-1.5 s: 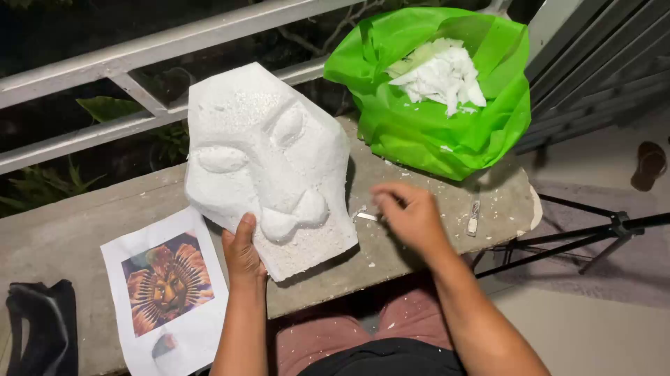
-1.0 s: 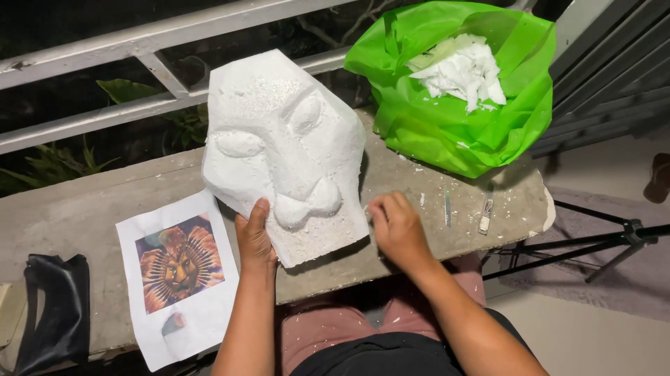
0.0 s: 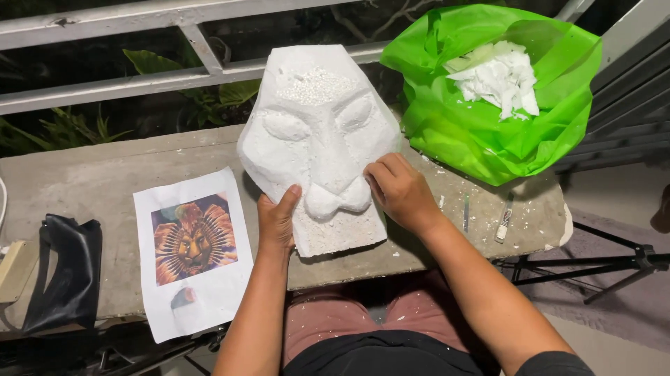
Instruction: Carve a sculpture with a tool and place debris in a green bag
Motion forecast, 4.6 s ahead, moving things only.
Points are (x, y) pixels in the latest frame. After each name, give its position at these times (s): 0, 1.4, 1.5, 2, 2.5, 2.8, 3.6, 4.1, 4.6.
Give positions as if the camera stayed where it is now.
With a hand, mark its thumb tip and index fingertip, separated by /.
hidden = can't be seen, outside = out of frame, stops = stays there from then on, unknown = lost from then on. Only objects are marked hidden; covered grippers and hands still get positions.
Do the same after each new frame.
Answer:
white foam lion mask: (319, 146) (316, 146) (315, 147) (313, 142) (319, 143) (320, 143) (311, 138) (320, 153) (331, 183)
thin metal cutter blade: (407, 210) (407, 210) (407, 210) (398, 209) (398, 209) (399, 209) (413, 201) (428, 204) (403, 230)
left hand: (300, 182)/(290, 172) (281, 180)/(282, 171) (277, 180)/(281, 171) (277, 188)/(281, 168) (280, 187)/(278, 171) (280, 185)/(278, 169) (259, 186)/(268, 165) (291, 201)/(292, 181) (321, 230)/(312, 213)
right hand: (369, 171)/(368, 173) (439, 165)/(435, 163) (419, 195)/(414, 190) (407, 213)/(411, 209) (406, 214)/(409, 208) (406, 213)/(406, 205) (415, 217)/(417, 204) (428, 214)/(430, 206) (414, 243)/(407, 230)

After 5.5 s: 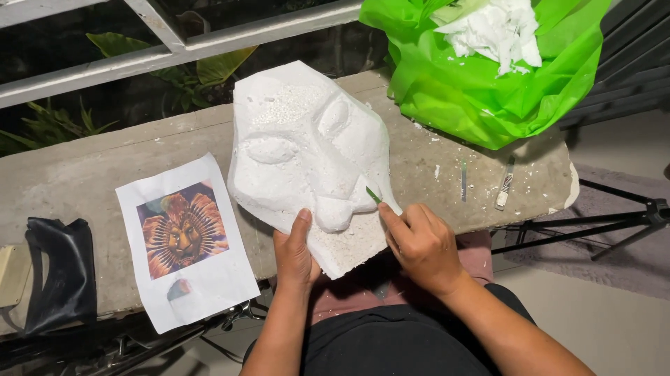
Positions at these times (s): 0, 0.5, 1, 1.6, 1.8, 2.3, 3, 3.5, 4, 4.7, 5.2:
thin metal cutter blade: (374, 196) (371, 192) (368, 190) (371, 190) (373, 193) (373, 185) (371, 187) (370, 180) (373, 185) stops
right hand: (395, 218)/(381, 207) (389, 216)/(380, 207) (391, 212)/(377, 202) (388, 214)/(378, 202) (391, 216)/(382, 204) (391, 209)/(380, 199) (386, 205)/(382, 200) (385, 204)/(379, 194) (386, 211)/(379, 198) stops

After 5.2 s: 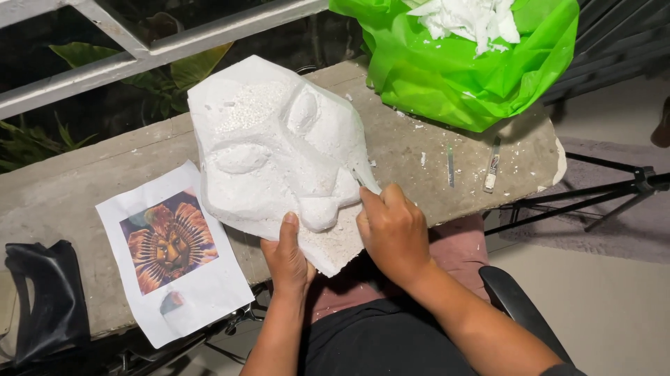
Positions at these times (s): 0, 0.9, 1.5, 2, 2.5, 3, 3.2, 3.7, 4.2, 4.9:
thin metal cutter blade: (358, 180) (365, 184) (358, 183) (359, 183) (362, 183) (363, 185) (363, 185) (364, 185) (375, 185) (388, 176)
right hand: (373, 206)/(364, 192) (380, 208)/(372, 194) (376, 206)/(366, 195) (379, 209)/(369, 196) (379, 209)/(371, 194) (381, 210)/(373, 197) (380, 209)/(373, 197) (377, 208)/(371, 194) (383, 207)/(376, 189) (404, 192)/(399, 184)

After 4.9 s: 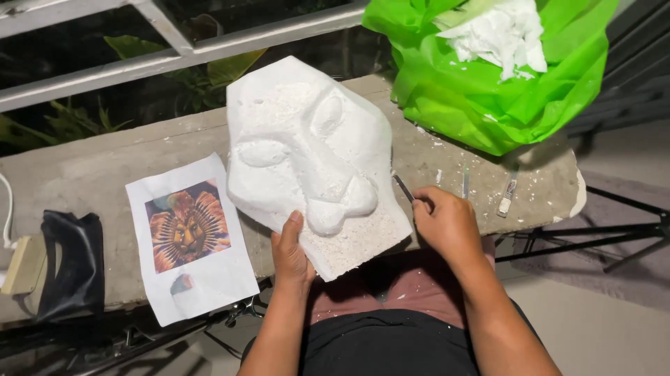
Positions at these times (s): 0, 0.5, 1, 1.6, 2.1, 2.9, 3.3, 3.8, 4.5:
white foam lion mask: (314, 165) (319, 166) (320, 166) (319, 168) (301, 167) (290, 166) (285, 167) stops
left hand: (293, 211)/(289, 195) (300, 211)/(295, 194) (302, 212)/(297, 197) (304, 213)/(297, 196) (281, 219)/(286, 195) (271, 218)/(275, 194) (269, 221)/(272, 196) stops
right hand: (416, 205)/(413, 196) (394, 198)/(381, 186) (386, 197)/(377, 190) (401, 182)/(396, 179) (554, 20)/(547, 10) (391, 173)/(393, 177) (383, 175)/(386, 178) (378, 192)/(375, 194) (374, 199)/(373, 202)

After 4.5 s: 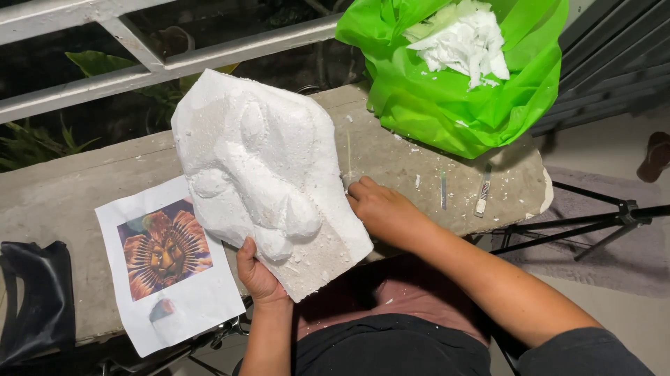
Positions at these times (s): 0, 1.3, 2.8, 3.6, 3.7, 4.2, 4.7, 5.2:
white foam lion mask: (264, 182) (275, 181) (268, 176) (271, 174) (272, 173) (275, 175) (286, 177) (293, 165)
thin metal cutter blade: (390, 198) (390, 198) hidden (394, 247) (392, 245) (394, 255) (440, 214) (415, 189)
left hand: (248, 235)/(251, 210) (257, 237)/(256, 210) (250, 231)/(256, 206) (255, 231)/(259, 206) (257, 231)/(262, 206) (259, 239)/(261, 207) (271, 234)/(265, 208) (231, 211)/(251, 186)
right hand: (356, 207)/(356, 209) (484, 42)/(465, 27) (408, 237)/(384, 227) (410, 242)/(413, 258) (403, 240)/(408, 256) (409, 260)/(412, 261) (427, 236)/(423, 230) (412, 214)/(414, 207)

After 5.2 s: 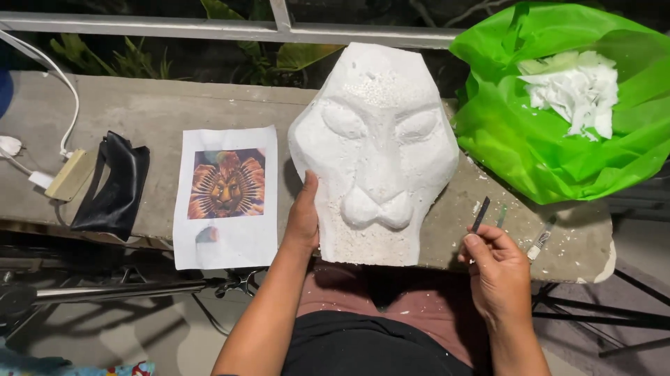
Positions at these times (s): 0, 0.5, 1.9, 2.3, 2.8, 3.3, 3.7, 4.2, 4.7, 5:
white foam lion mask: (374, 153) (380, 148) (380, 151) (392, 161) (402, 164) (407, 176) (415, 179) stops
thin metal cutter blade: (481, 214) (470, 209) (454, 203) (467, 214) (443, 220) (427, 221) (416, 237) (408, 235) stops
left hand: (309, 173)/(326, 159) (311, 158)/(329, 150) (311, 165)/(327, 155) (329, 164)/(342, 163) (346, 182)/(348, 168) (361, 180)/(346, 150) (372, 173)/(356, 138) stops
right hand: (469, 237)/(473, 231) (466, 223)/(464, 222) (456, 215)/(455, 215) (462, 221)/(461, 217) (444, 233)/(443, 225) (437, 239)/(437, 229) (434, 249)/(430, 239) (424, 247)/(419, 238) (432, 239)/(422, 234) (432, 237)/(422, 234)

